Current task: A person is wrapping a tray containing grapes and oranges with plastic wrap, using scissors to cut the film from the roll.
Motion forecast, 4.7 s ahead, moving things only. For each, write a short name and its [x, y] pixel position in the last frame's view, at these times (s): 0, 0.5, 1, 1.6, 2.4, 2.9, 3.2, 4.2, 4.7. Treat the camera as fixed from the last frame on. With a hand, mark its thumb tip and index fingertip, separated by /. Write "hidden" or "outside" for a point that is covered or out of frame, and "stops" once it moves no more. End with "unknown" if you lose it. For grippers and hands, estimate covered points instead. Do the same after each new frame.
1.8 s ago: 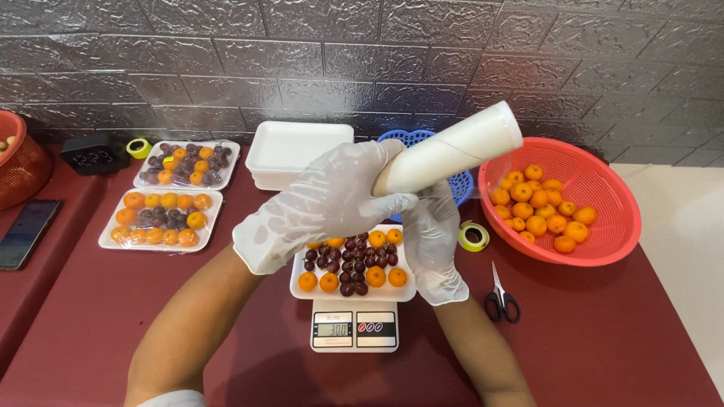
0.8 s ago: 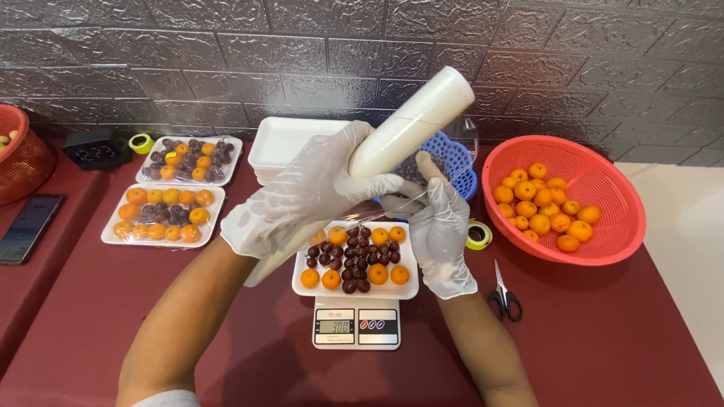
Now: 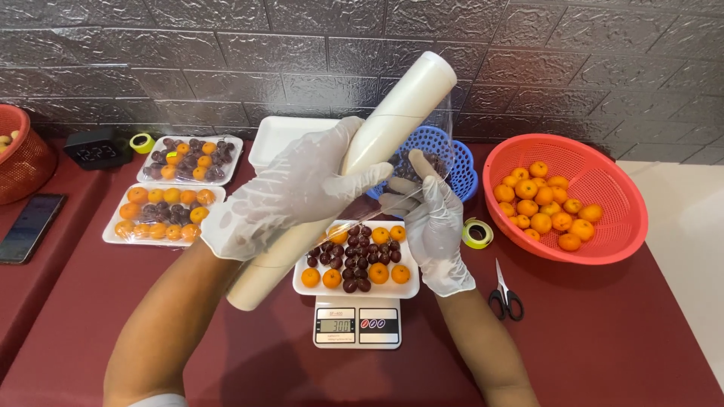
roll of plastic wrap: [339, 183] [382, 184] [373, 171] [378, 162] [408, 158] [397, 137] [405, 151] [365, 151] [338, 163]
left hand: [390, 171]/[373, 141] [440, 174]/[421, 141] [433, 154]/[427, 126] [440, 165]/[432, 92] [473, 141]/[466, 81] [442, 144]/[438, 43] [468, 167]/[453, 64] [420, 158]/[408, 83] [376, 143]/[369, 90]
right hand: [429, 181]/[419, 156] [393, 206]/[376, 171] [379, 225]/[354, 208] [380, 227]/[348, 217] [340, 249]/[332, 244] [337, 248]/[322, 245] [347, 258]/[361, 254] [417, 199]/[419, 151] [420, 193]/[410, 146]

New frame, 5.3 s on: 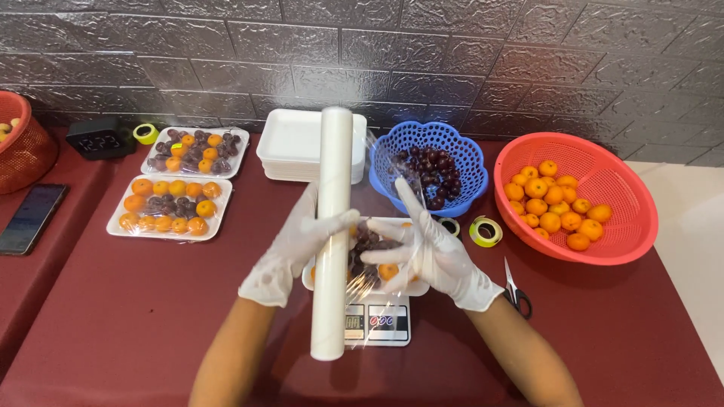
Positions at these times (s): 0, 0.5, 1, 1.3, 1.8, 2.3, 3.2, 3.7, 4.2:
roll of plastic wrap: [331, 230] [342, 281] [340, 276] [330, 271] [327, 274] [333, 265] [343, 263] [353, 252] [336, 250]
left hand: [361, 214]/[346, 191] [349, 271]/[351, 235] [342, 264]/[352, 258] [347, 264]/[346, 255] [336, 262]/[345, 254] [344, 245]/[346, 249] [359, 241]/[353, 243] [364, 227]/[359, 235] [357, 229]/[341, 228]
right hand: [425, 214]/[402, 183] [430, 254]/[405, 230] [447, 250]/[420, 226] [457, 252]/[432, 226] [468, 251]/[441, 228] [476, 247]/[454, 227] [480, 267]/[458, 251] [485, 259]/[464, 244] [466, 239]/[446, 232]

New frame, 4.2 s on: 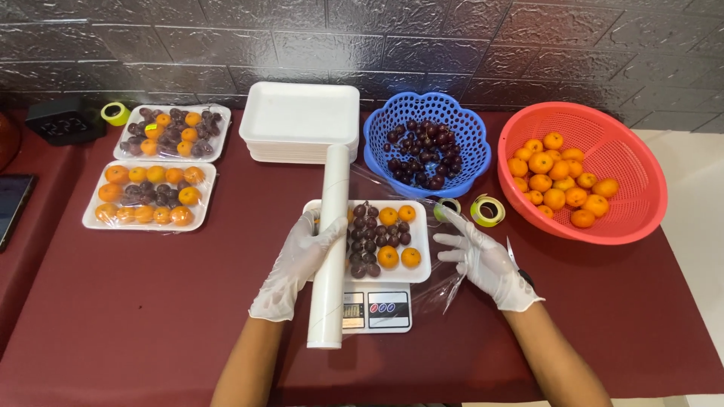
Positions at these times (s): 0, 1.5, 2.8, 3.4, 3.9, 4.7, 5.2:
roll of plastic wrap: [331, 241] [299, 236] [276, 237] [282, 238] stops
left hand: [354, 219]/[335, 216] [326, 223]/[316, 223] [290, 220]/[273, 219] [291, 223]/[275, 221] [295, 222]/[280, 222] [296, 224]/[282, 223] [292, 223]/[289, 226]
right hand: [469, 222]/[447, 213] [448, 210]/[429, 209] [451, 211]/[432, 209] [443, 212]/[432, 207] [448, 220]/[441, 208] [442, 237]/[438, 205] [431, 232]/[433, 203]

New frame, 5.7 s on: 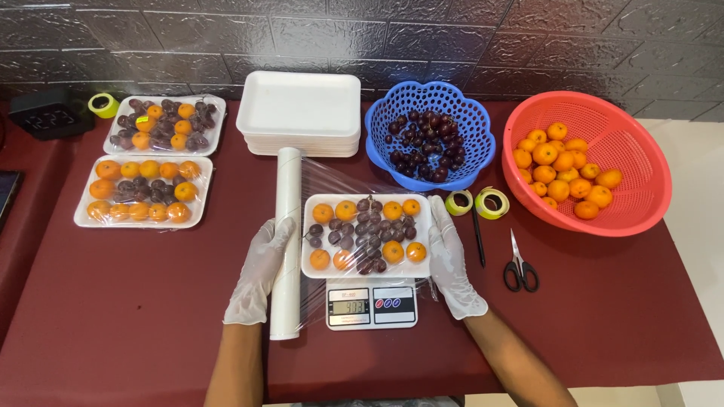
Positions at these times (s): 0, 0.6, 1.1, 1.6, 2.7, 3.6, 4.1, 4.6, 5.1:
roll of plastic wrap: [287, 239] [287, 239] [287, 239] [272, 238] [252, 243] [242, 249] stops
left hand: [293, 219]/[289, 221] [296, 219]/[291, 220] [295, 224]/[287, 221] [292, 235]/[278, 232] [267, 230]/[265, 237] [253, 230]/[252, 235] [247, 235]/[246, 237] [255, 237]/[250, 241] [257, 238]/[255, 239]

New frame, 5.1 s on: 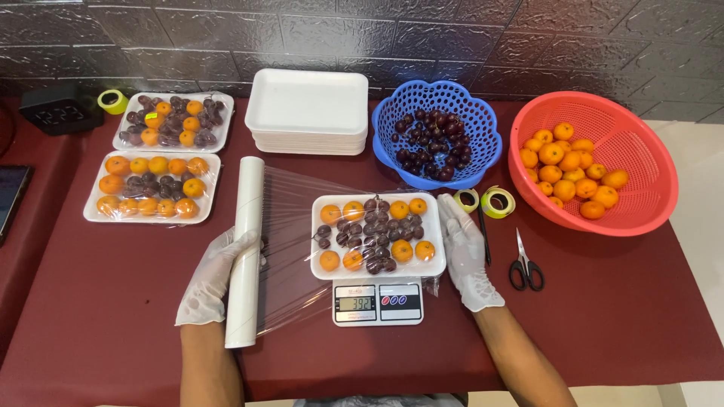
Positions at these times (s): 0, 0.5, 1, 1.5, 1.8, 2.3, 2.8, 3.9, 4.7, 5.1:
black-handled scissors: [524, 262] [524, 264] [523, 265] [547, 263] [472, 297] [298, 376] [265, 363] [261, 350] stops
left hand: [265, 234]/[262, 235] [261, 234]/[259, 233] [255, 233]/[257, 239] [253, 231]/[255, 240] [251, 230]/[251, 241] [247, 229]/[248, 237] stops
right hand: [446, 219]/[447, 194] [508, 241]/[515, 218] [520, 282]/[536, 264] [540, 279]/[551, 261] [467, 291]/[449, 287] [290, 392]/[285, 390] [262, 385]/[261, 377] [257, 373]/[259, 371] [256, 371]/[260, 369] [263, 374]/[260, 369]

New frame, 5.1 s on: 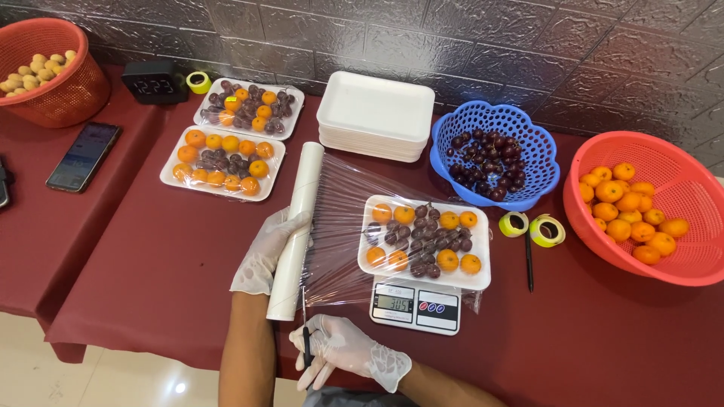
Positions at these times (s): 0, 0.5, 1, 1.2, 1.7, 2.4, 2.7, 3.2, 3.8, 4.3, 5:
roll of plastic wrap: [297, 227] [297, 226] [296, 226] [296, 225] [295, 224] [294, 225] [294, 225] [292, 226] [288, 226] [283, 229] [281, 230]
black-handled scissors: [305, 327] [305, 322] [305, 307] [305, 303] [303, 288] [303, 271] [304, 264] [305, 253] [307, 239] [306, 230] [309, 217]
right hand: [303, 351]/[300, 346] [290, 338]/[297, 340] [290, 320]/[297, 327] [288, 315]/[297, 322] [285, 299]/[295, 306] [286, 276]/[292, 285] [287, 270]/[294, 279] [288, 259]/[295, 268] [288, 241]/[294, 256] [291, 229]/[295, 246] [297, 215]/[299, 235]

